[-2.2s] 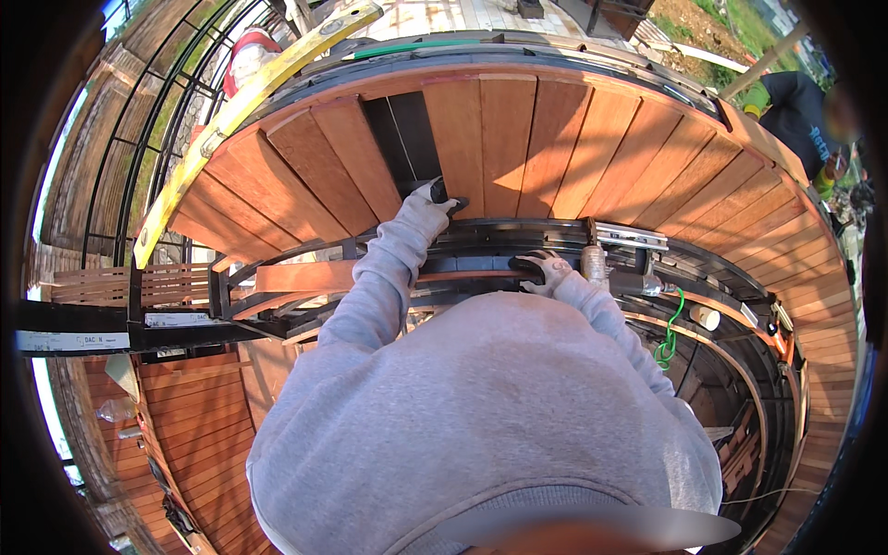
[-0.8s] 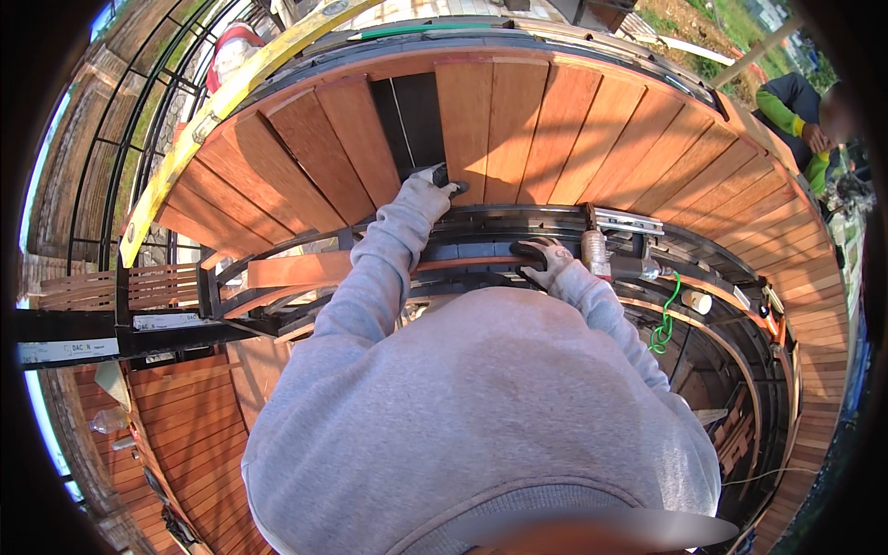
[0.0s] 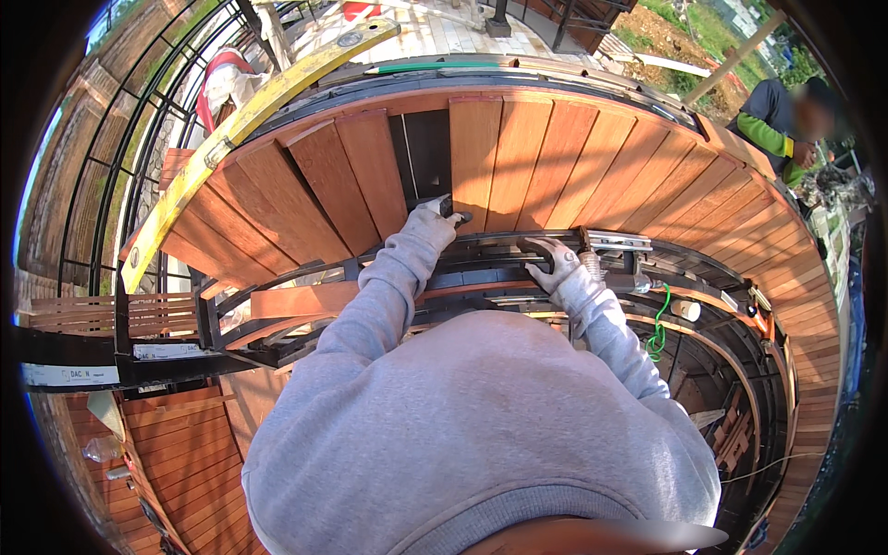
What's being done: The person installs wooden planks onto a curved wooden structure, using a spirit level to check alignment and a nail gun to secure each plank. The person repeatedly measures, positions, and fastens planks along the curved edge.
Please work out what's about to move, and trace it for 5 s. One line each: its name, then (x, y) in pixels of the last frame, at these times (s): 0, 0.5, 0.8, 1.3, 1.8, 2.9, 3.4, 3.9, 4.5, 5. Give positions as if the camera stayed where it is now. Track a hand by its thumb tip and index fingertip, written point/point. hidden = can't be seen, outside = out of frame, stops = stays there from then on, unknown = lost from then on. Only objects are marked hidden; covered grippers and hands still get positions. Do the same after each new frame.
yellow spirit level: (218, 148) (218, 148) (218, 148) (221, 148) (171, 133) (407, 143) (422, 123) stops
left hand: (456, 218)/(452, 205) (464, 218)/(458, 201) (463, 225)/(449, 196) (205, 180)/(186, 144) (157, 187)/(131, 165) (443, 166)/(410, 142) (454, 159)/(418, 134) (455, 173)/(433, 157) (451, 173)/(433, 160) (460, 169)/(435, 160)
right hand: (526, 268)/(527, 241) (499, 149)/(519, 70) (503, 148)/(521, 70) (502, 150)/(523, 72) (489, 146)/(515, 76) stops

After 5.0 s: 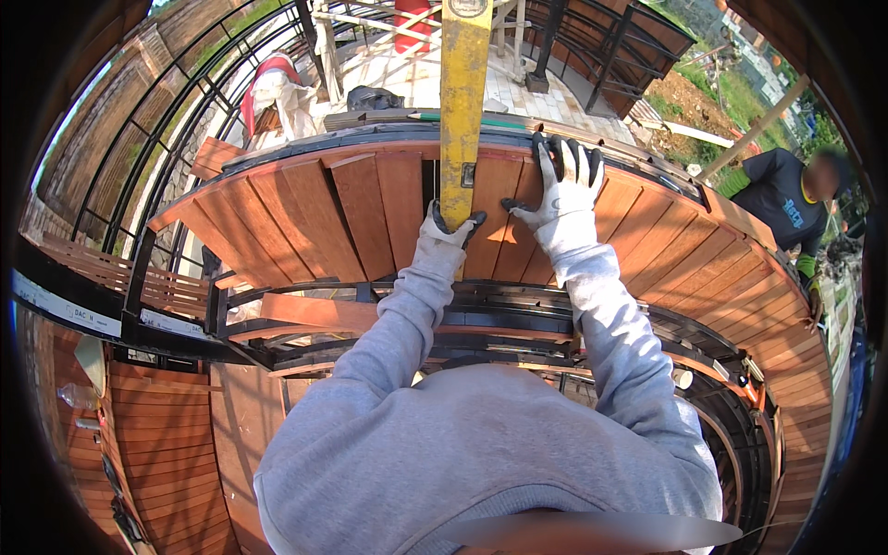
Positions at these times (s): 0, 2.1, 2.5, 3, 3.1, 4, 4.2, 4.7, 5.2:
left hand: (480, 217)/(459, 205) (476, 218)/(459, 203) (475, 219)/(457, 204) (471, 225)/(456, 211) (472, 232)/(457, 218) stops
right hand: (511, 203)/(540, 137) (512, 205)/(520, 155) stops

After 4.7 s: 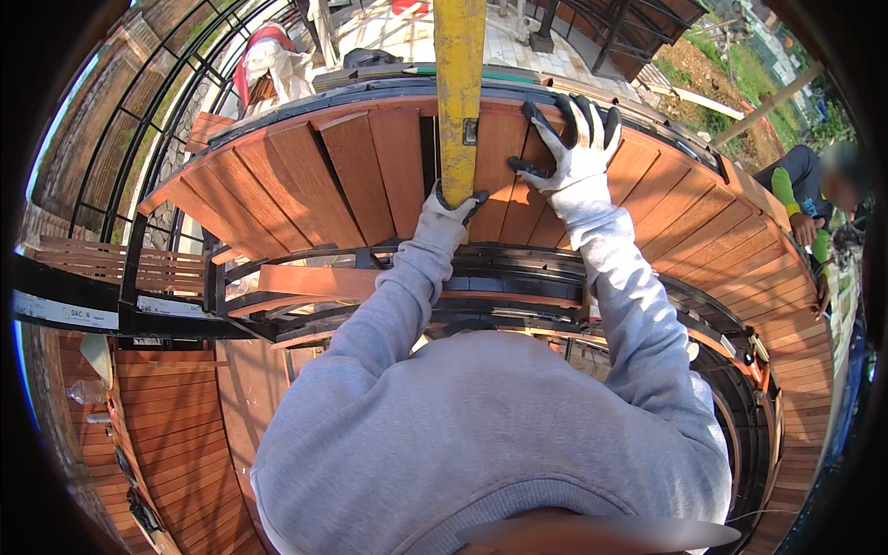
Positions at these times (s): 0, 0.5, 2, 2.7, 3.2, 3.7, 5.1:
yellow spirit level: (458, 130) (458, 129) (432, 128) (447, 128) (448, 127) (453, 131) (425, 127)
left hand: (479, 197)/(464, 183) (479, 196)/(463, 180) (463, 201)/(454, 185) (476, 200)/(460, 186) (477, 201)/(462, 189) (473, 203)/(462, 187) (460, 204)/(450, 185)

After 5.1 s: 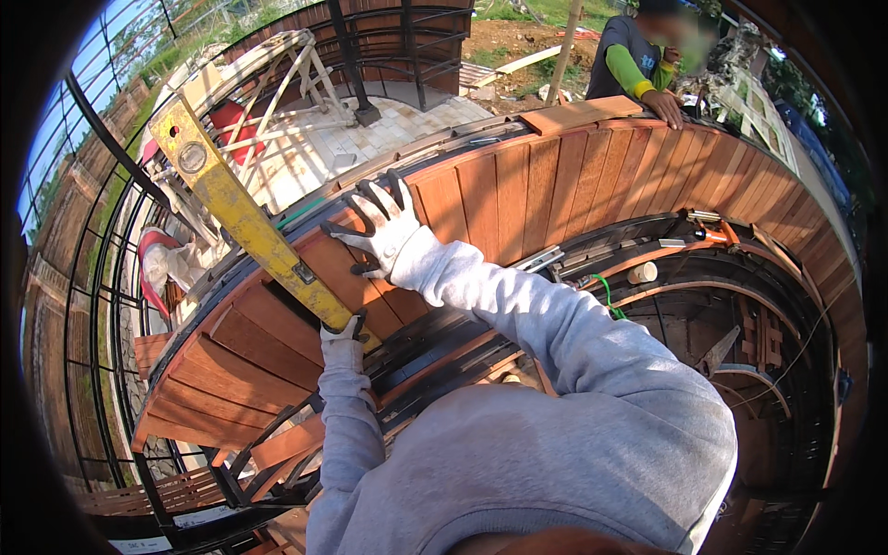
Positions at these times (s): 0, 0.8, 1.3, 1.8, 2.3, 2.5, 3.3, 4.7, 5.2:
yellow spirit level: (294, 273) (322, 255) (321, 254) (321, 254) (326, 255) (303, 270) (224, 341) (162, 350) (159, 359)
left hand: (358, 315)/(342, 305) (366, 310)/(351, 299) (366, 309)/(353, 300) (367, 309)/(350, 297) (369, 308)/(347, 297) (358, 308)/(327, 301) (269, 385)/(228, 377) (141, 375)/(115, 359) (322, 271)/(296, 226)
right hand: (357, 270)/(330, 229) (363, 264)/(335, 219) (356, 265)/(338, 206) (356, 263)/(347, 196) stops

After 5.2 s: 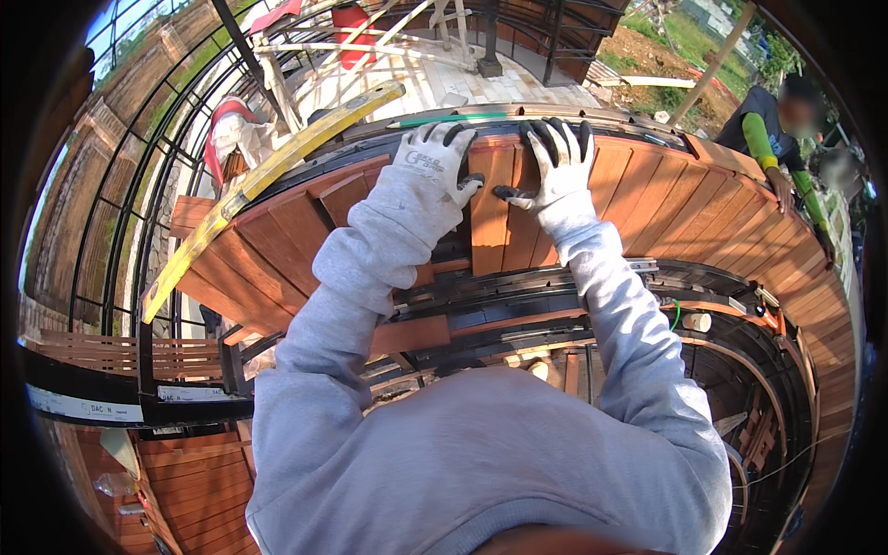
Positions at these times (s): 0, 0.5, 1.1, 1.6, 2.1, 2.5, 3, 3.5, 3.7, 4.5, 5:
pneumatic nail gun: hidden hidden hidden hidden (640, 273) (640, 273) (608, 296) (612, 297) (617, 285) (557, 240) (533, 239)
left hand: (473, 181)/(467, 127) (256, 190)/(243, 167) (236, 202)/(218, 176) (477, 255)/(460, 232) (473, 260)/(463, 244) (469, 258)/(460, 243) (463, 263)/(454, 251) (484, 262)/(473, 243) (485, 261)/(474, 245) (488, 266)/(481, 243) (487, 265)/(482, 252)
right hand: (501, 192)/(527, 127) (502, 190)/(526, 125) (500, 192)/(525, 124) (497, 190)/(521, 124) (485, 196)/(509, 133) (526, 236)/(541, 160) (612, 339)/(618, 298) (619, 324)/(620, 285) (618, 313)/(628, 281) (542, 272)/(547, 245) (523, 279)/(542, 241)

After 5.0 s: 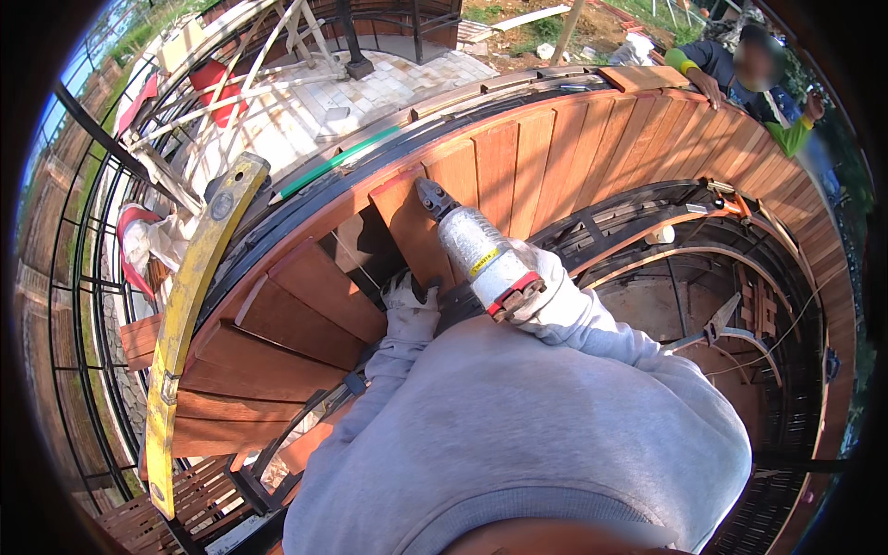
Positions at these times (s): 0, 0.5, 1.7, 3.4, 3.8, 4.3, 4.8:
pneumatic nail gun: (480, 253) (496, 249) (507, 276) (591, 242) (593, 246) stops
left hand: (438, 284)/(427, 273) (439, 286)/(422, 269) (427, 282)/(409, 268) (387, 175)/(380, 158) (396, 182)/(387, 153) (393, 197)/(374, 170) (401, 199)/(371, 175)
right hand: (488, 300)/(489, 247) (505, 270)/(491, 246) (528, 306)/(524, 259) (586, 276)/(595, 239) (596, 269)/(596, 249) (592, 280)/(594, 265) (598, 284)/(597, 276)

